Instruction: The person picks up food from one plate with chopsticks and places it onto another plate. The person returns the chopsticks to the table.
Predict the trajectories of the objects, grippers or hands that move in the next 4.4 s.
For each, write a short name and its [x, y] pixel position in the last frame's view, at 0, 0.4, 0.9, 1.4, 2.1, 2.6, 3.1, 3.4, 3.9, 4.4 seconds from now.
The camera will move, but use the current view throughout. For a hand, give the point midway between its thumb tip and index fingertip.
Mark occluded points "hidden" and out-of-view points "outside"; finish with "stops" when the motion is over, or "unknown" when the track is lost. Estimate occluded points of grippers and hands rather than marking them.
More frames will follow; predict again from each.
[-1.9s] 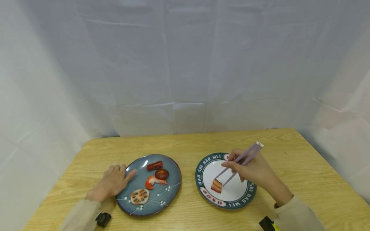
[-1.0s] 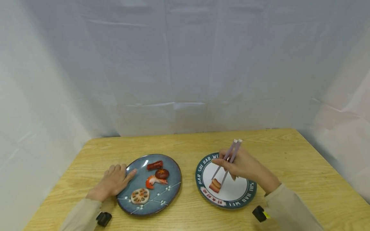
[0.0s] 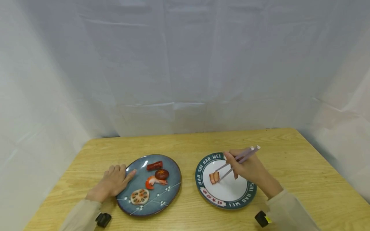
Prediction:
pair of purple chopsticks: [237, 162] [241, 161] [241, 160] [243, 159] [242, 159] [234, 159] [219, 159] [210, 160] [197, 161] [191, 160]
piece of pork belly: [214, 178] [215, 178] [215, 176] [215, 171] [210, 169] [201, 168] [186, 168] [179, 170] [169, 172] [162, 171]
right hand: [220, 159] [222, 157] [224, 155] [227, 155] [224, 154] [216, 153] [202, 153] [194, 154] [183, 155] [177, 154]

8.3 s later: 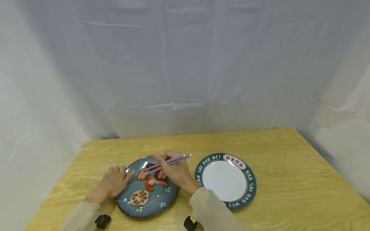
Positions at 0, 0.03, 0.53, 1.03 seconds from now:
pair of purple chopsticks: [168, 163] [168, 164] [170, 162] [178, 160]
right hand: [154, 161] [155, 161] [159, 159] [164, 158]

